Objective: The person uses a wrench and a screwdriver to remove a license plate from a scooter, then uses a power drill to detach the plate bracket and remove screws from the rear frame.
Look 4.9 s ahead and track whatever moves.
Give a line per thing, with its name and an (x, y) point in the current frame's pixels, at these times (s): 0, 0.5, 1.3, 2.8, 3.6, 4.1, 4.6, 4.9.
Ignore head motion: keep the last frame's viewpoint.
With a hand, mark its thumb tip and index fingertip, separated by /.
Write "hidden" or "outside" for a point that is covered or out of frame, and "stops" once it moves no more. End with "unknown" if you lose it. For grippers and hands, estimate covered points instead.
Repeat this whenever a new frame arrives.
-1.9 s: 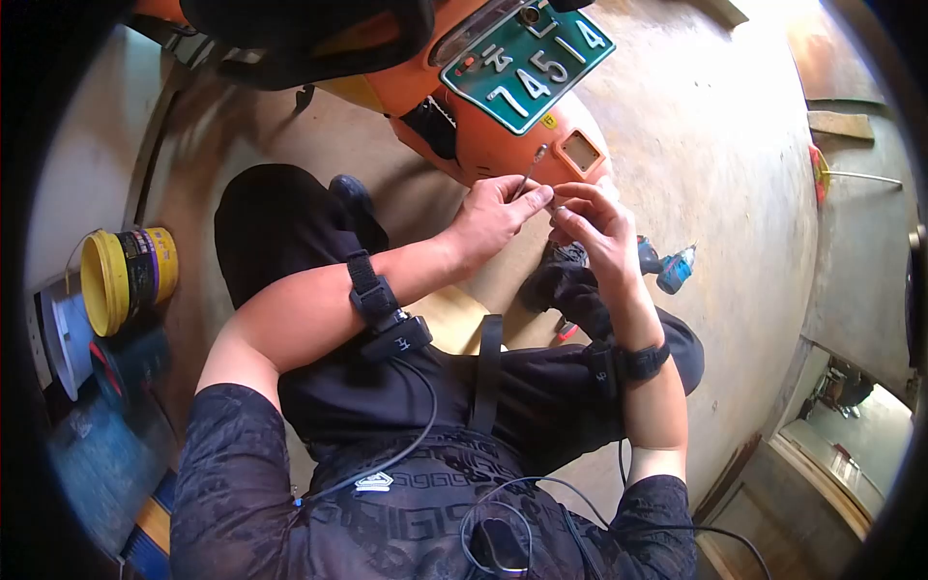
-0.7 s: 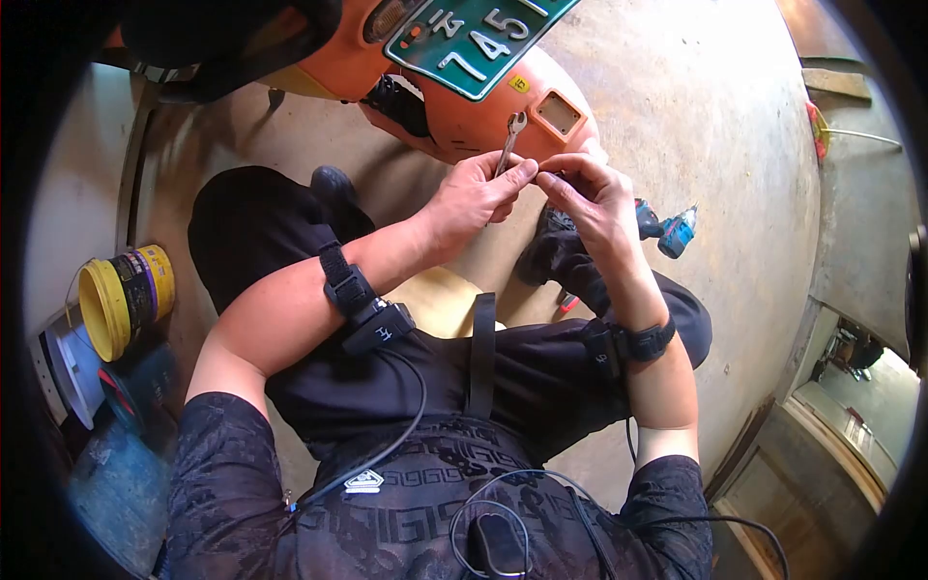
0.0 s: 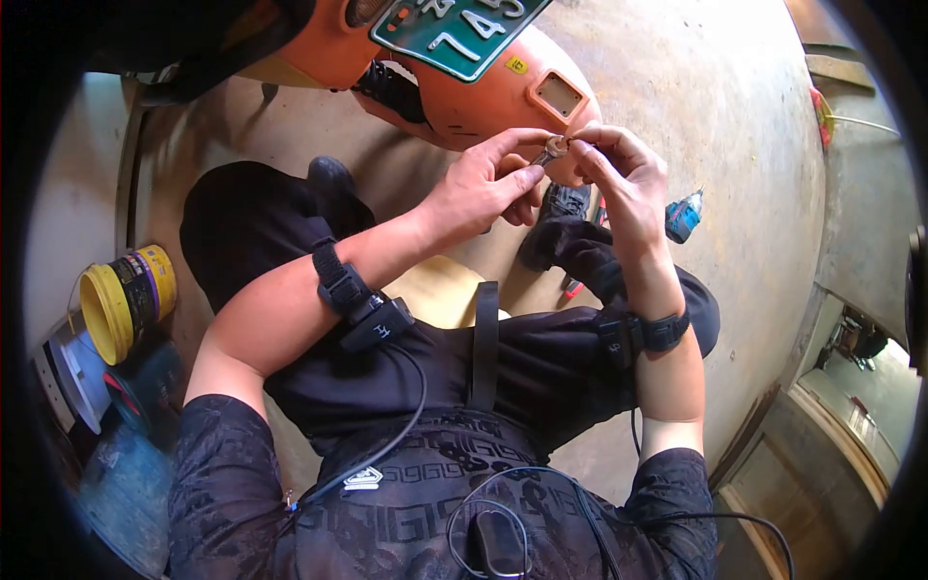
small silver open-end wrench: (534, 164) (533, 169) (534, 172) (524, 189) (537, 187) (514, 195) (500, 196) (481, 169)
small metal nut: (564, 142) (564, 147) (568, 157) (559, 184) (554, 175) (552, 167) (546, 158) (516, 121)
left hand: (540, 168)/(551, 143) (540, 176)/(553, 148) (537, 180)/(554, 154) (526, 195)/(551, 176) (539, 187)/(549, 177) (538, 178)/(548, 168) (531, 171)/(542, 161) (497, 136)/(515, 123)
right hand: (581, 143)/(577, 136) (578, 148)/(573, 146) (580, 157)/(572, 158) (569, 181)/(567, 182) (562, 178)/(561, 172) (564, 169)/(562, 163) (560, 162)/(561, 155) (576, 142)/(571, 139)

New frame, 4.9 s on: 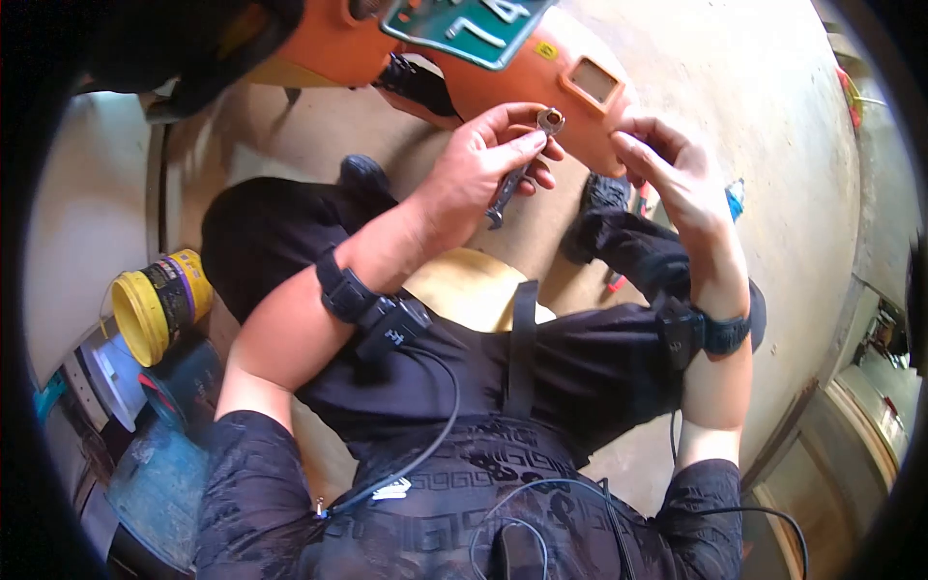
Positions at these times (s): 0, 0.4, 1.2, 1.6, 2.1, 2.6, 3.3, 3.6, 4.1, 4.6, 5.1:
small silver open-end wrench: (519, 170) (469, 137) (439, 130) (447, 126) (468, 123) (470, 98) (481, 97) (474, 93) (471, 94) stops
silver bolt with washer: hidden hidden outside outside outside outside outside outside (440, 3) (429, 9) (426, 6)
left hand: (535, 134)/(552, 119) (479, 90)/(489, 78) (438, 67)/(449, 55) (436, 62)/(448, 45) (441, 55)/(440, 33) (441, 40)/(431, 15) (446, 39)/(429, 15) (446, 36)/(434, 13) (442, 41)/(429, 14) (439, 40)/(424, 12) (436, 42)/(421, 13)
right hand: (619, 139)/(614, 135) (626, 147)/(620, 145) outside outside outside outside outside outside (448, 1)/outside (442, 7)/outside outside

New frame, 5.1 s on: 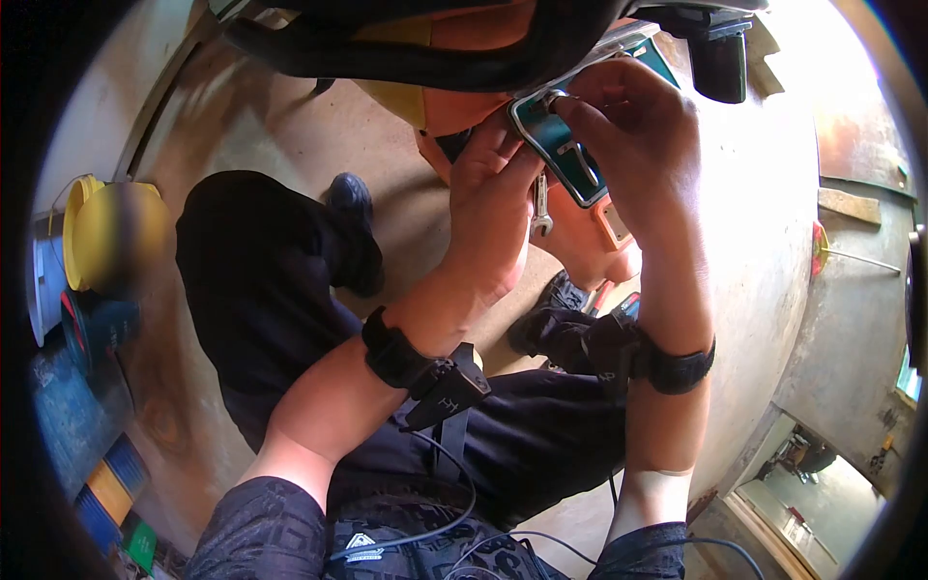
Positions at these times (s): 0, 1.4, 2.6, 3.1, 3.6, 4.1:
right hand: (578, 106)/(571, 87) (570, 114)/(570, 92) (574, 131)/(573, 79) (568, 119)/(579, 98) (572, 125)/(573, 93) (563, 122)/(574, 105)

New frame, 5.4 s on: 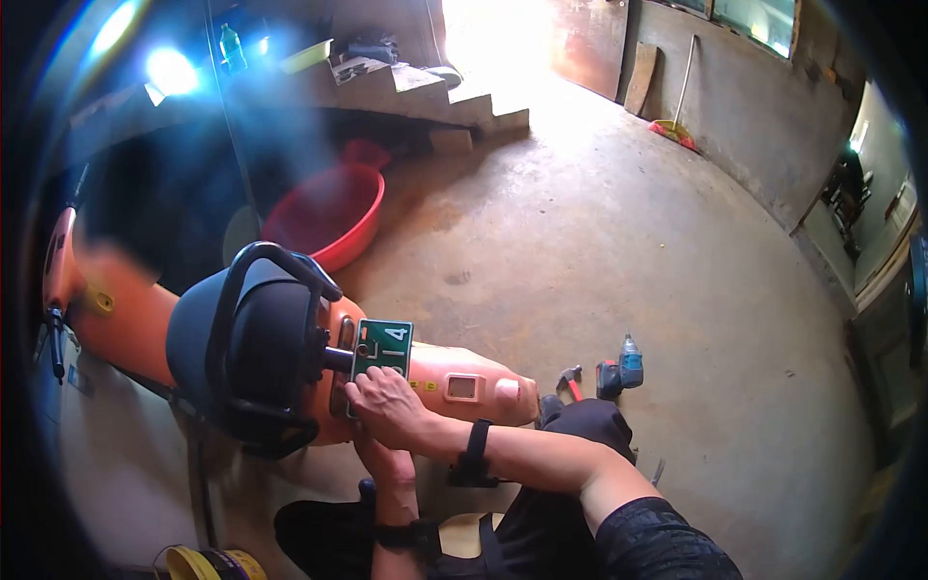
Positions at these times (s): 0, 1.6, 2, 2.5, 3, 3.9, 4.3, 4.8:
red and black screwdriver: hidden (649, 444) (610, 450) (670, 418) (457, 400) (420, 408) (374, 412) (365, 424)
right hand: (365, 410)/(361, 393) (620, 377)/(630, 369) (602, 467)/(616, 469) (649, 432)/(644, 434) (484, 417)/(476, 392) (447, 418)/(436, 402) (413, 407)/(389, 389) (409, 417)/(366, 411)

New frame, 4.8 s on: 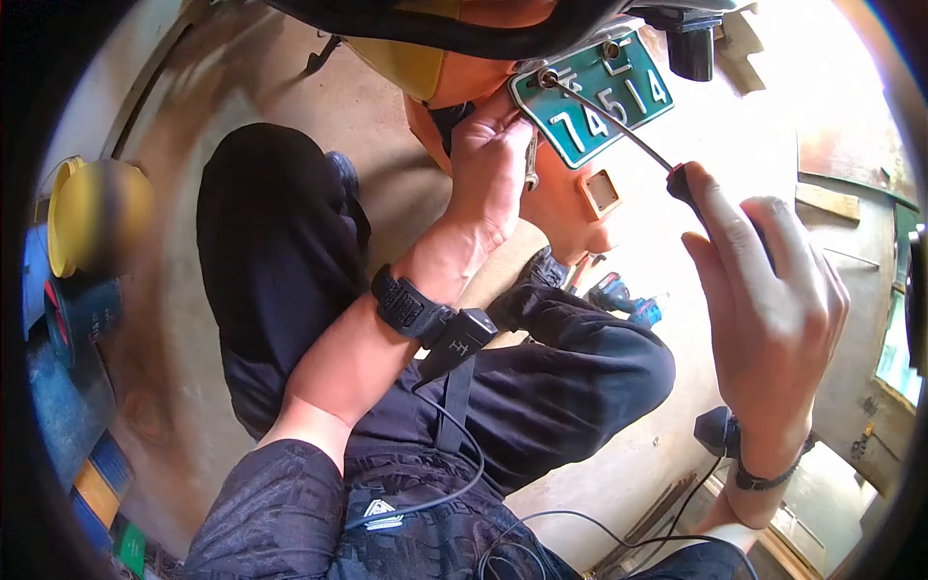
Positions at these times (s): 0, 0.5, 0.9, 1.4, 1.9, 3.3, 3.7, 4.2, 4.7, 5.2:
red and black screwdriver: (670, 170) (668, 161) (670, 164) (663, 175) (646, 192) (649, 170) (651, 175) (658, 176) (646, 171) (652, 177)
right hand: (715, 243)/(711, 172) (706, 216)/(716, 164) (720, 233)/(726, 168) (700, 214)/(700, 208) (679, 235)/(666, 160) (678, 243)/(689, 193) (683, 250)/(708, 198) (691, 244)/(684, 167) (696, 232)/(664, 163) (678, 238)/(700, 178)

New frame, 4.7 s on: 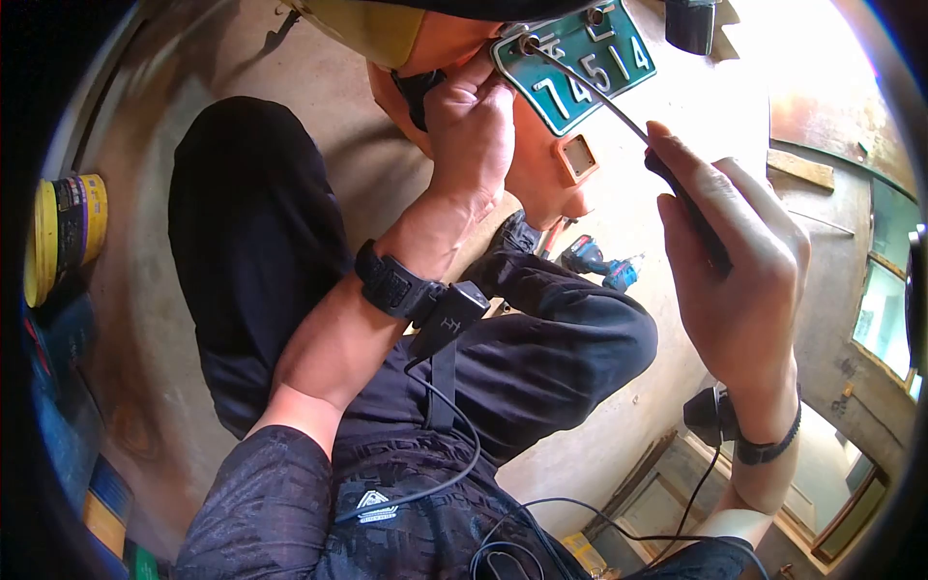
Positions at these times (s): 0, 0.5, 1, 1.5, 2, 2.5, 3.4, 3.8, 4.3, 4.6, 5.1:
small silver open-end wrench: hidden hidden hidden hidden (504, 138) (522, 122) (531, 127) (537, 125) (519, 119) (508, 117) (511, 119)
red and black screwdriver: (647, 142) (652, 149) (647, 149) (653, 142) (667, 124) (668, 114) (669, 108) (674, 104) (677, 106) (681, 99) (674, 110)
left hand: (505, 78)/(523, 43) (506, 79)/(522, 46) (506, 78)/(524, 47) (507, 78)/(520, 48) (499, 79)/(511, 67) (499, 53)/(519, 38) (516, 59)/(521, 48) (512, 59)/(524, 44) (502, 51)/(515, 51) (501, 53)/(514, 54) (503, 51)/(513, 46)
right hand: (692, 203)/(664, 135) (677, 210)/(696, 150) (673, 204)/(668, 153) (692, 186)/(685, 148) (699, 162)/(695, 112) (700, 152)/(697, 101) (723, 120)/(720, 87) (717, 143)/(718, 105) (714, 129)/(721, 114) (718, 118)/(726, 123) (705, 139)/(712, 115)

